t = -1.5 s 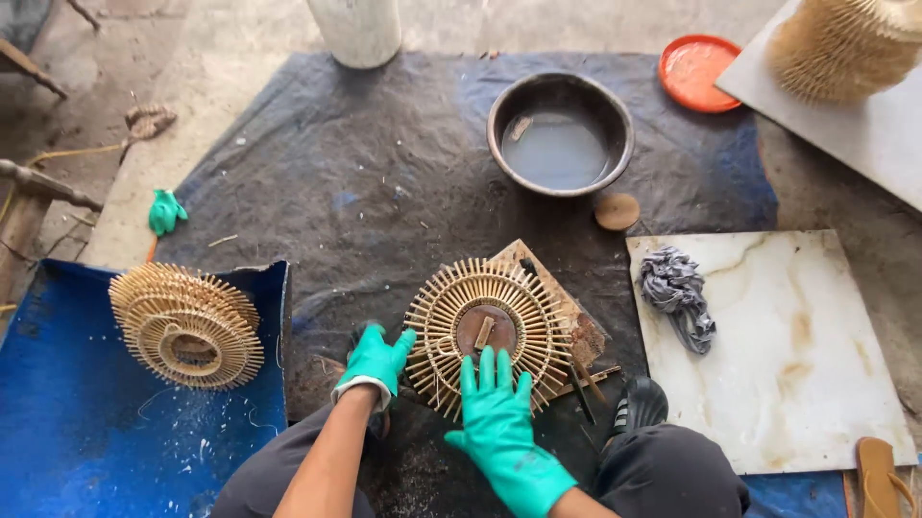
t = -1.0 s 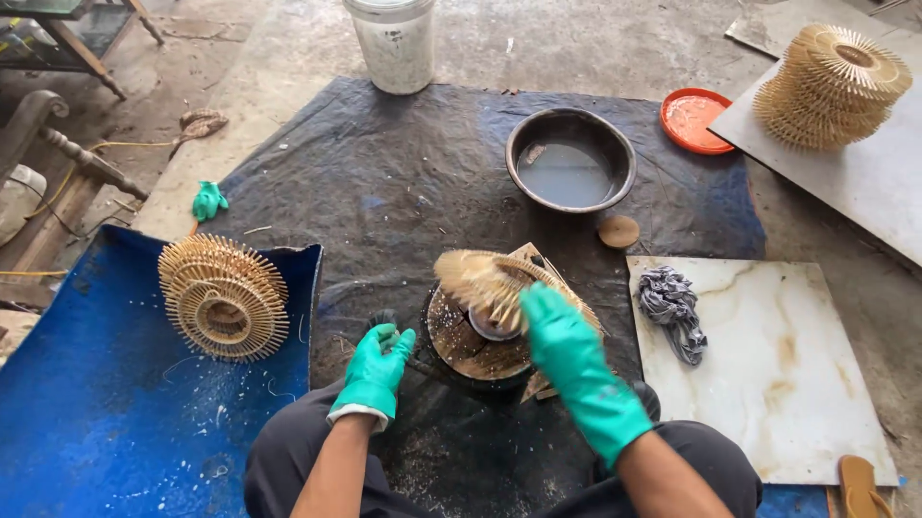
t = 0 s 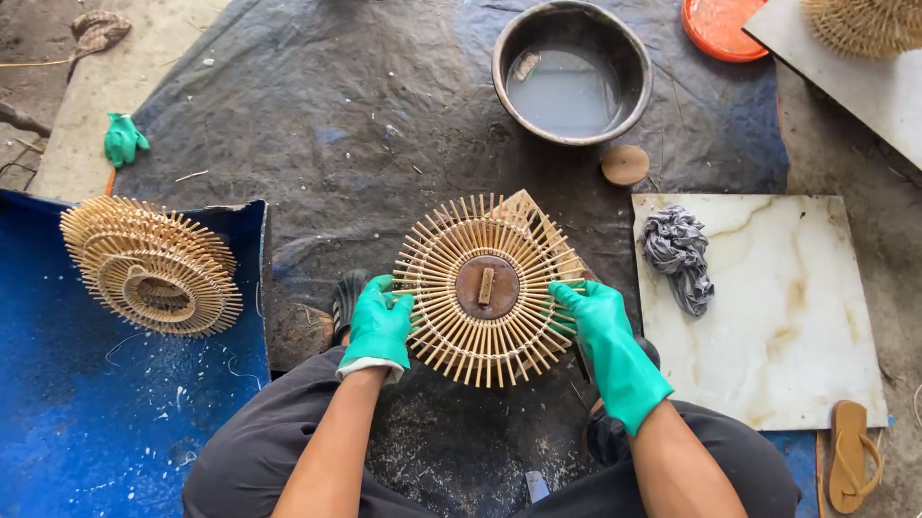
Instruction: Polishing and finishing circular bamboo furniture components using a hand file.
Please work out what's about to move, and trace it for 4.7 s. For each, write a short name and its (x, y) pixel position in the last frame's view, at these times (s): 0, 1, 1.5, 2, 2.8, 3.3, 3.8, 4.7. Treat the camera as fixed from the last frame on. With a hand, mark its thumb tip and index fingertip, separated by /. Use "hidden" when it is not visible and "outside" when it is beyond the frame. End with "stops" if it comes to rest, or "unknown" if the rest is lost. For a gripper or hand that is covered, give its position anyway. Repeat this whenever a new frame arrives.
spoked bamboo ring: (490, 291) (473, 304) (480, 309) (467, 306) (469, 308) (465, 304) (458, 294) (458, 294)
long dark metal file: hidden (551, 300) (555, 291) (571, 317) (569, 246) (557, 248) (589, 422) (583, 414)
left hand: (413, 298)/(399, 276) (497, 323)/(460, 272) (483, 332)/(473, 283) (479, 330)/(472, 282) (494, 325)/(451, 276) (497, 322)/(453, 272) (481, 314)/(479, 257) (473, 322)/(485, 265)
right hand: (556, 287)/(554, 288) (555, 342)/(578, 334) (564, 341)/(567, 336) (575, 337)/(573, 329) (551, 277)/(553, 280) (543, 278)/(547, 289) (610, 367)/(585, 360) (585, 376)/(555, 380)

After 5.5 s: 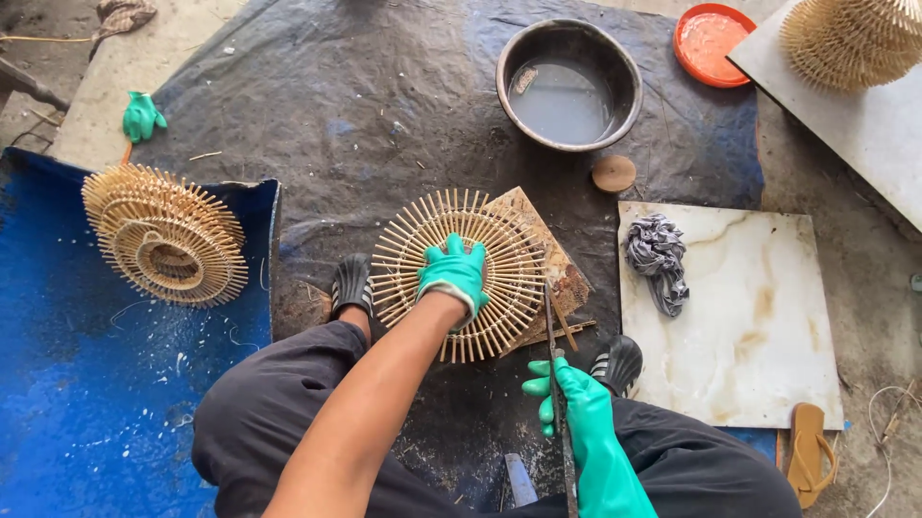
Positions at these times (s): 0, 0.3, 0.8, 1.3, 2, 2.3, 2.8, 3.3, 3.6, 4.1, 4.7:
left hand: (478, 286)/(478, 253) (476, 303)/(480, 244) (470, 299)/(484, 256) (462, 300)/(492, 267) (481, 305)/(481, 244) (478, 305)/(485, 248) (471, 306)/(495, 253) (472, 311)/(498, 253) (488, 301)/(487, 237) (475, 307)/(495, 245) (480, 309)/(500, 256)
right hand: (563, 362)/(535, 367) (563, 361)/(534, 365) (568, 362)/(541, 362) (571, 354)/(543, 359) (566, 374)/(535, 375) (558, 371)/(528, 375) (571, 360)/(541, 365) (568, 358)/(539, 366) (571, 357)/(541, 361) (578, 350)/(549, 357) (580, 350)/(550, 358)

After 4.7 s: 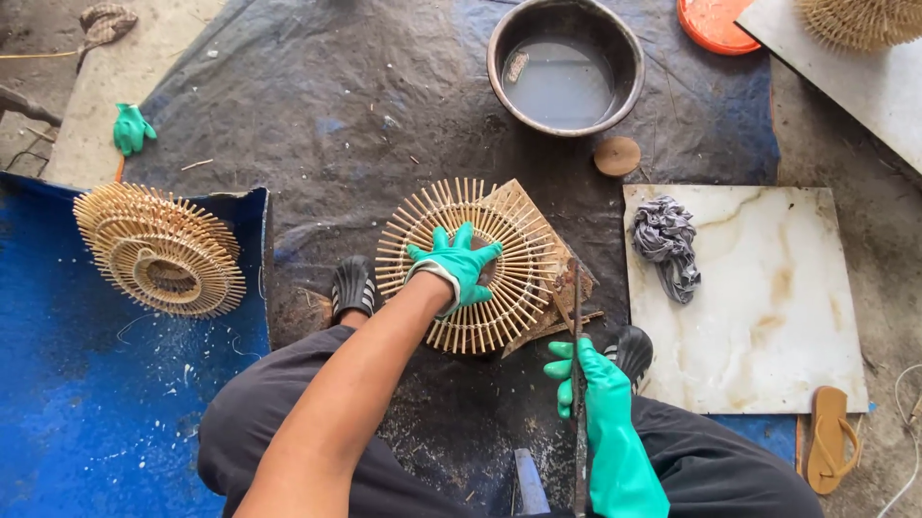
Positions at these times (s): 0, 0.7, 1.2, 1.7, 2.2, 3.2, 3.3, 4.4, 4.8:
long dark metal file: (579, 386) (582, 387) (586, 388) (586, 396) (565, 400) (557, 402) (564, 403) (573, 403) (573, 400)
left hand: (480, 306)/(498, 251) (475, 307)/(492, 238) (465, 311)/(499, 246) (461, 317)/(500, 254) (487, 309)/(487, 237) (479, 314)/(485, 245) (472, 311)/(490, 252) (476, 295)/(488, 241) (486, 305)/(498, 253)
right hand: (583, 343)/(553, 351) (584, 343)/(555, 354) (591, 343)/(561, 352) (585, 348)/(557, 358) (570, 366)/(542, 375) (564, 363)/(535, 369) (570, 363)/(543, 367) (577, 356)/(546, 363) (575, 355)/(546, 364)

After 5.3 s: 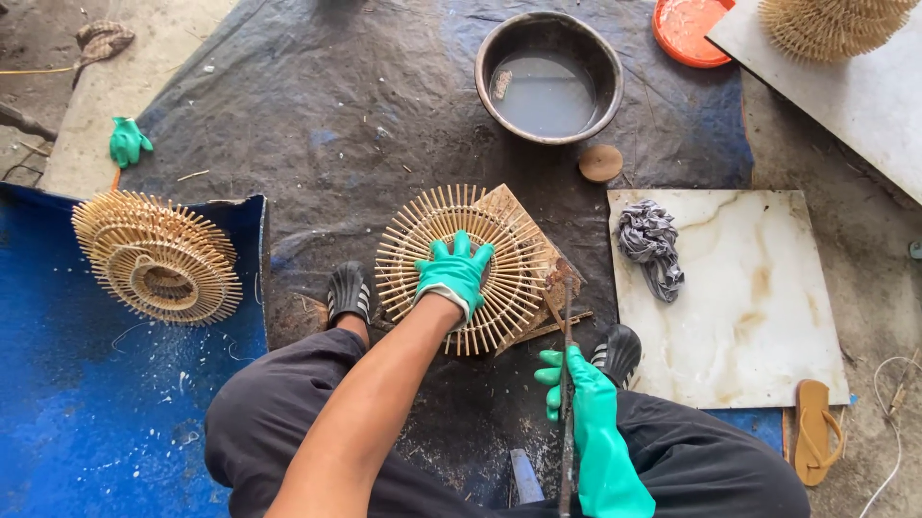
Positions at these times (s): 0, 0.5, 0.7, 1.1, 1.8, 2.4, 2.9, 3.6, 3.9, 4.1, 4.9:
left hand: (477, 302)/(491, 247) (478, 292)/(482, 248) (471, 282)/(481, 241) (476, 277)/(485, 255) (469, 293)/(493, 256) (467, 298)/(484, 245) (476, 294)/(488, 250) (473, 288)/(482, 244) (482, 299)/(486, 248) (478, 293)/(486, 254) (477, 301)/(489, 251)

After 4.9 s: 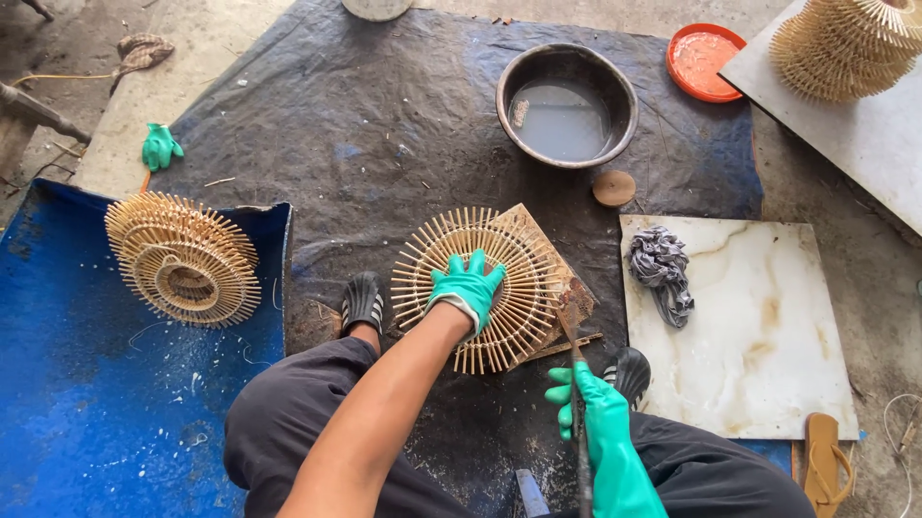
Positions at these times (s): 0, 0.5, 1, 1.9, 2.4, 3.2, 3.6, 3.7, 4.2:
spoked bamboo ring: (475, 289) (474, 288) (472, 288) (481, 285) (484, 286) (477, 311) (461, 316) (457, 323) (655, 287)
long dark metal file: (579, 407) (581, 408) (582, 403) (579, 407) (572, 401) (567, 396) (496, 328) (499, 314) (718, 249)
left hand: (490, 315)/(503, 267) (486, 318)/(499, 267) (482, 321)/(497, 263) (485, 314)/(498, 267) (485, 312)/(481, 252) (412, 299)/(385, 280) (419, 301)/(419, 294) (418, 301)/(419, 292) (441, 285)/(441, 274)
right hand: (585, 365)/(557, 374) (582, 364)/(556, 374) (585, 363)/(559, 375) (582, 365)/(555, 372) (578, 366)/(549, 374) (571, 367)/(554, 356) (501, 359)/(510, 336) (503, 357)/(515, 331) (706, 275)/(671, 248)

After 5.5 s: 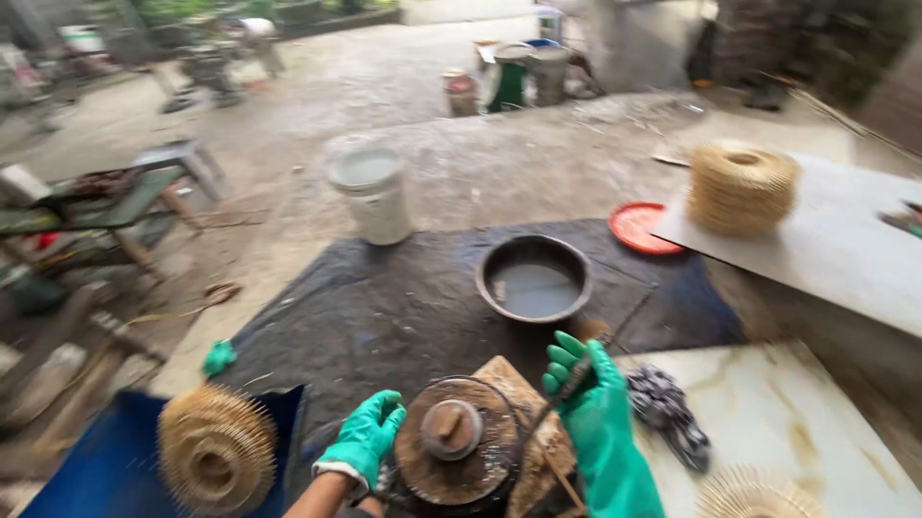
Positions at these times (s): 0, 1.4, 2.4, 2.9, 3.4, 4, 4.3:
long dark metal file: (555, 403) hidden hidden hidden hidden (622, 440) (694, 456)
spoked bamboo ring: (213, 468) (213, 468) (258, 413) (243, 406) (255, 417) (518, 394) (519, 390)
left hand: (403, 411)/(398, 399) (747, 471)/(718, 431) (317, 410)/(259, 426) (274, 408)/(233, 421) (186, 470)/(190, 458) (445, 406)/(449, 390) (465, 408)/(459, 389)

